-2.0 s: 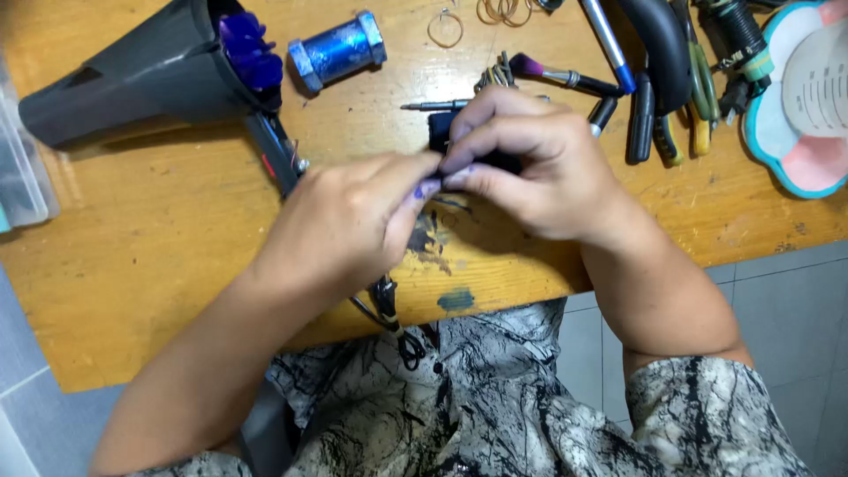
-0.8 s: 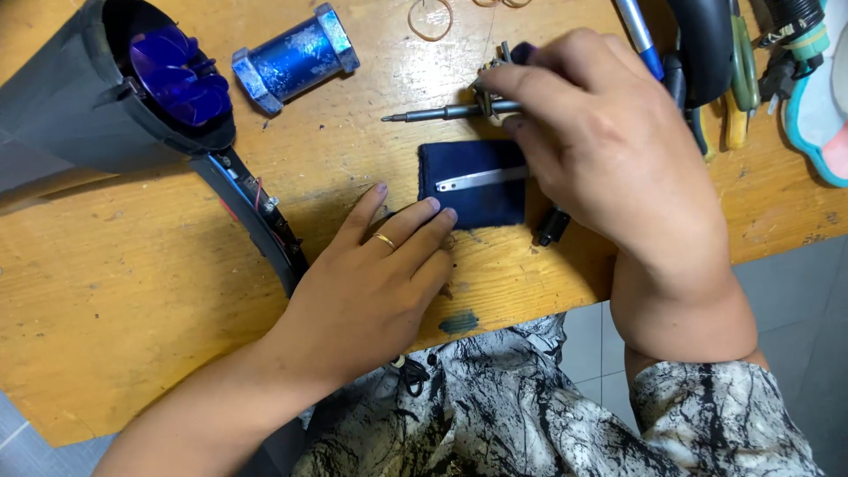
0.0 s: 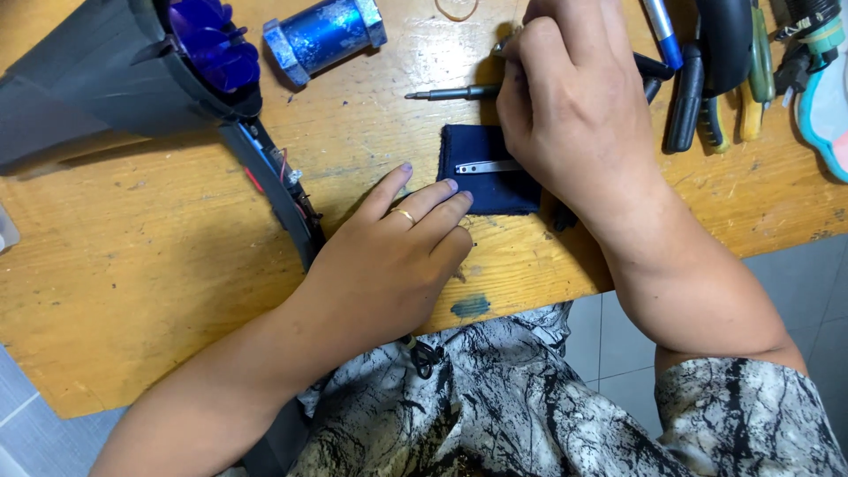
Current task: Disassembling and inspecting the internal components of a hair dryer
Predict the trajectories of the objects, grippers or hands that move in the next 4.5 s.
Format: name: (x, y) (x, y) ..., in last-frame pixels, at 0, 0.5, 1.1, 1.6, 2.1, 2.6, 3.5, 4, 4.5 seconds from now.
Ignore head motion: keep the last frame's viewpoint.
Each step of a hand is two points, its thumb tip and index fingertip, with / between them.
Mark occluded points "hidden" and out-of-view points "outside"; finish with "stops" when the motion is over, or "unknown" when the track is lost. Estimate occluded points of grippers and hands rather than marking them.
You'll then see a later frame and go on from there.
slim dark screwdriver: (480, 91) (480, 91) (480, 91) (480, 91) (505, 94) (486, 99) hidden hidden (482, 200)
left hand: (444, 253)/(450, 248) (423, 195)/(439, 174) (404, 179)/(415, 168) (397, 183)/(409, 188) (404, 181)/(407, 175) (431, 187)/(440, 135) (424, 184)/(397, 115) (423, 182)/(428, 167) (456, 230)/(456, 208)
right hand: (530, 48)/(534, 57) (507, 37)/(525, 46) (555, 17)/(555, 16) (561, 4)/(545, 31) outside/(587, 34) (475, 143)/(468, 136) (575, 22)/(573, 24) (541, 36)/(540, 5) (499, 206)/(466, 127)

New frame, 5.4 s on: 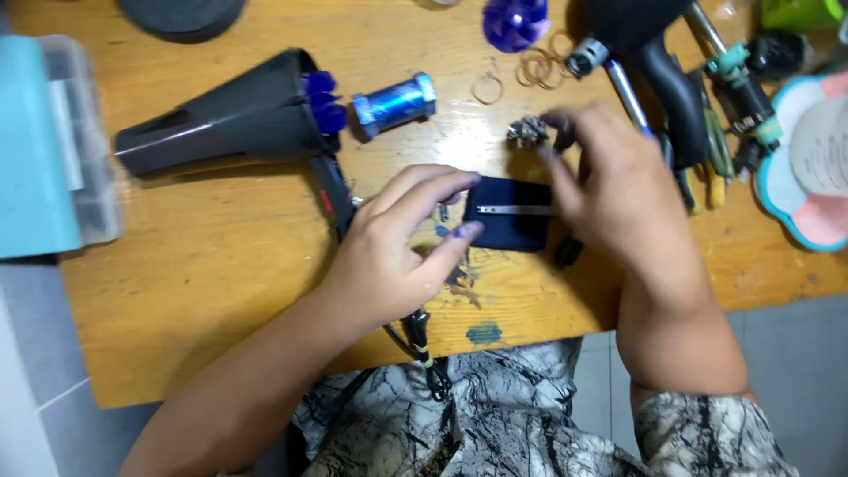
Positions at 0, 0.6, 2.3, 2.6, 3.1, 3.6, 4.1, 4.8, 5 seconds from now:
slim dark screwdriver: (538, 169) (564, 127) (572, 133) (561, 130) (544, 124) (555, 117) (561, 122) (550, 150) (547, 150)
cluster of screws and bits: (527, 131) (527, 131) (527, 131) (523, 134) (525, 123) (534, 122) (536, 124) (521, 152) (519, 153)
left hand: (473, 226)/(474, 179) (484, 252)/(497, 226) unknown
right hand: (543, 153)/(548, 116) (546, 128)/(558, 131) (553, 132)/(544, 106) (513, 159)/(527, 108) (530, 139)/(532, 112) (544, 133)/(541, 104) (544, 133)/(548, 122) (523, 160)/(519, 150) (522, 162)/(521, 154)

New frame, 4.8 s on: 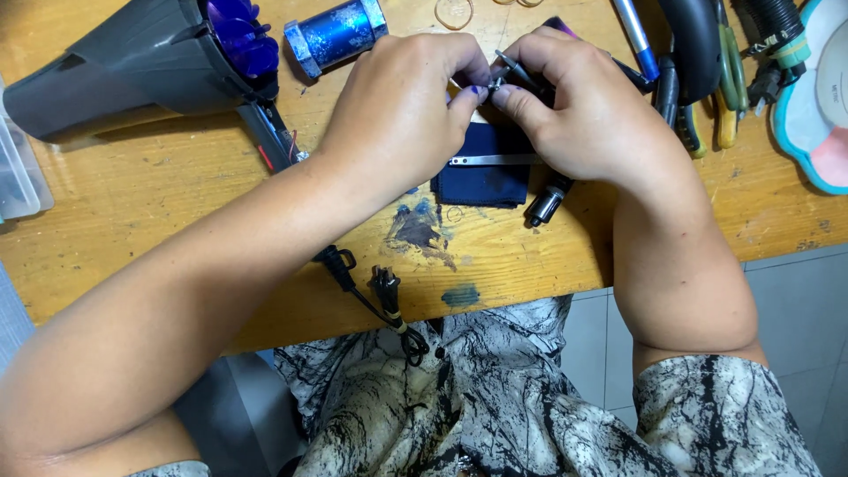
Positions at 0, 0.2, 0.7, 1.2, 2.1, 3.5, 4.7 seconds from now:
slim dark screwdriver: (530, 80) (527, 79) (546, 56) (571, 82) hidden (434, 165) (435, 172)
cluster of screws and bits: (496, 83) (494, 85) (502, 70) (501, 64) (492, 78) stops
small silver screw: hidden hidden (460, 70) (394, 150) (393, 148) (412, 166) (417, 171)
left hand: (475, 92)/(479, 85) (477, 97)/(485, 83) (444, 88)/(460, 69) (385, 161)/(383, 157) (389, 162)/(387, 149) (393, 170)/(395, 166) (396, 180)/(403, 168)
right hand: (500, 94)/(495, 82) (499, 97)/(498, 86) (520, 62)/(520, 18) (538, 55)/(530, 51) (491, 149)/(468, 98) (443, 160)/(437, 150) (445, 170)/(436, 156)

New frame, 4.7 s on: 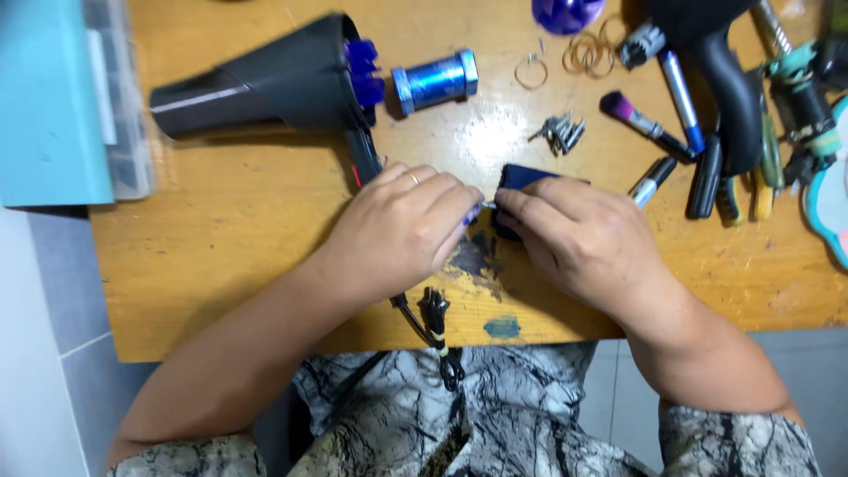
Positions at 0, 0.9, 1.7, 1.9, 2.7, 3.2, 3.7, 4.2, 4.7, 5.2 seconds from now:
dark grey hair dryer with purple fan: (305, 87) (305, 87) (305, 87) (305, 90) (346, 95) (385, 111) (387, 125) (393, 131) (378, 141) (341, 163)
slim dark screwdriver: (501, 207) (574, 168) (543, 231) (543, 234) (527, 242) (528, 247) (523, 244) (524, 240) (518, 245) (517, 254)
small black cord clamp: hidden hidden (491, 237) (494, 237) (481, 252) (477, 262) (472, 266) (470, 268) hidden hidden
left hand: (467, 209)/(475, 200) (438, 201)/(462, 200) (470, 253)/(476, 240) (416, 264)/(372, 234) (437, 251)/(438, 222) (458, 261)/(469, 224) (458, 267)/(458, 219) (459, 276)/(453, 231) (466, 283)/(451, 244) (457, 286)/(450, 239)
right hand: (510, 207)/(504, 193) (551, 164)/(554, 144) (502, 235)/(501, 225) (505, 234)/(506, 230) (486, 248)/(489, 249) (484, 270)/(489, 269) (481, 270)/(492, 265) (477, 263)/(495, 258) (473, 269)/(491, 262) (469, 271)/(475, 258)

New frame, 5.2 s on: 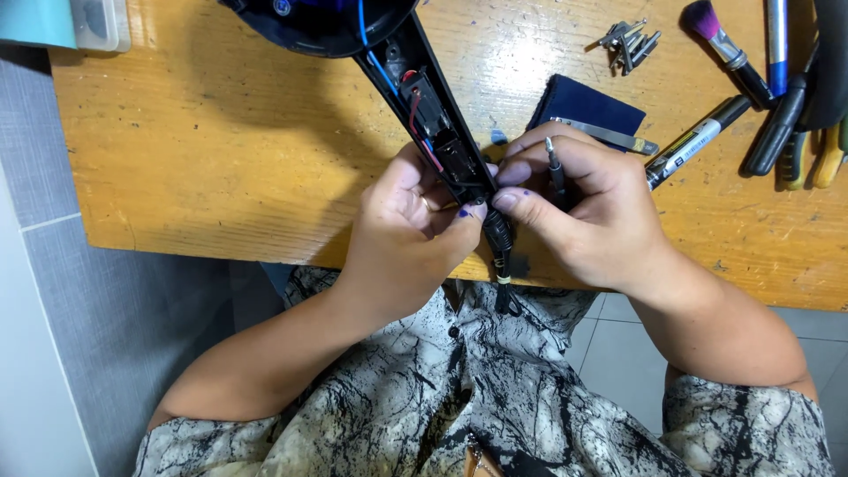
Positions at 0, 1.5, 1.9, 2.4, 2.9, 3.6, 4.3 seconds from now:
dark grey hair dryer with purple fan: (364, 33) (355, 21) (359, 24) (375, 33) (389, 4) outside outside
slim dark screwdriver: (558, 180) (521, 181) (520, 183) (544, 184) (553, 168) (555, 166) (560, 167)
left hand: (481, 210)/(482, 155) (475, 166)/(466, 170) (474, 167)/(475, 141) (478, 169)/(469, 166) (488, 170)/(480, 163) (490, 173)/(488, 147) (484, 170)/(482, 158)
right hand: (498, 195)/(506, 182) (547, 209)/(537, 183) (550, 206)/(538, 182) (578, 192)/(594, 217) (570, 184)/(607, 187) (640, 167)/(620, 194) (620, 175)/(611, 158)

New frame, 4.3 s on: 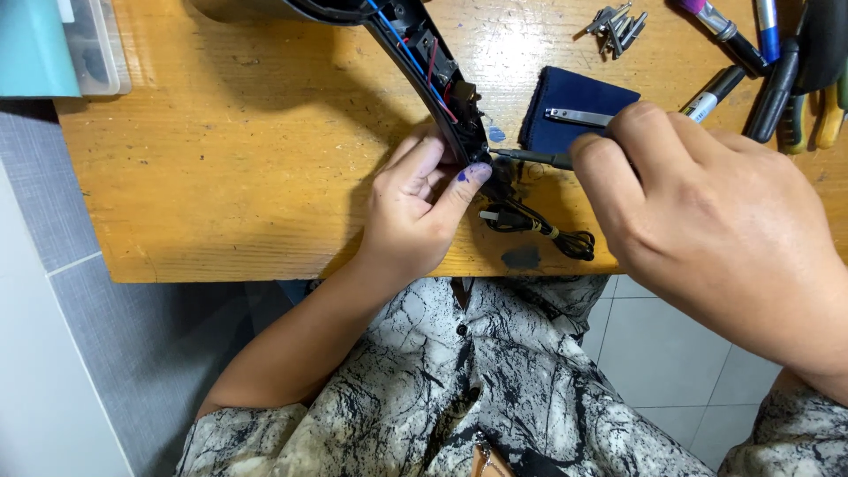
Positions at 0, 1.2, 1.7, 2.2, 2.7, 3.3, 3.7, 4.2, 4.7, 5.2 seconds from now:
dark grey hair dryer with purple fan: (378, 16) outside outside (417, 8) (489, 12) (493, 20) (502, 3) outside outside outside
slim dark screwdriver: (556, 160) (554, 154) (564, 150) (595, 168) (537, 217) (534, 230) (606, 169) (570, 157) (574, 153) (626, 143)
left hand: (482, 171)/(479, 160) (478, 171)/(475, 164) (488, 173)/(484, 118) (489, 175)/(494, 133) (471, 178)/(495, 120) (464, 176)/(490, 117) (493, 188)/(501, 109) (494, 196)/(475, 97) (495, 182)/(480, 95) (509, 149)/(519, 49)
right hand: (616, 162)/(605, 146) (609, 149)/(618, 168) (624, 147)/(630, 153) (571, 164)/(576, 150) (510, 191)/(489, 164) (518, 218)/(491, 167) (545, 134)/(546, 92) (524, 134)/(517, 98) (516, 143)/(508, 107) (578, 117)/(604, 40)

